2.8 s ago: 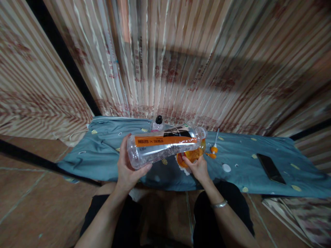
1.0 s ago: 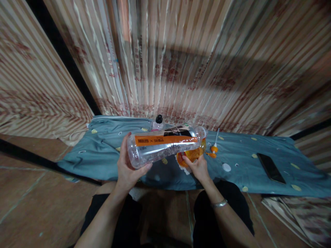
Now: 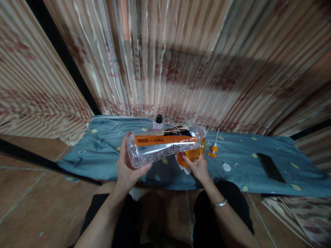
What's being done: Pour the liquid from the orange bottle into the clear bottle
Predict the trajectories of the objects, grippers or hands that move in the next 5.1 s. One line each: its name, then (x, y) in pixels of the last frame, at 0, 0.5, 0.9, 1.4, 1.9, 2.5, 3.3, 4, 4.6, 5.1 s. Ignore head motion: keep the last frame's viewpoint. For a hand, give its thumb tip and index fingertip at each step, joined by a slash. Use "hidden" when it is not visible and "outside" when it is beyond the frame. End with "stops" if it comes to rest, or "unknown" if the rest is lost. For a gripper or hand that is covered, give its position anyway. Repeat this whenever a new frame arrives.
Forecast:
left hand: (152, 163)/(130, 133) (153, 163)/(129, 134) (154, 163)/(132, 140) stops

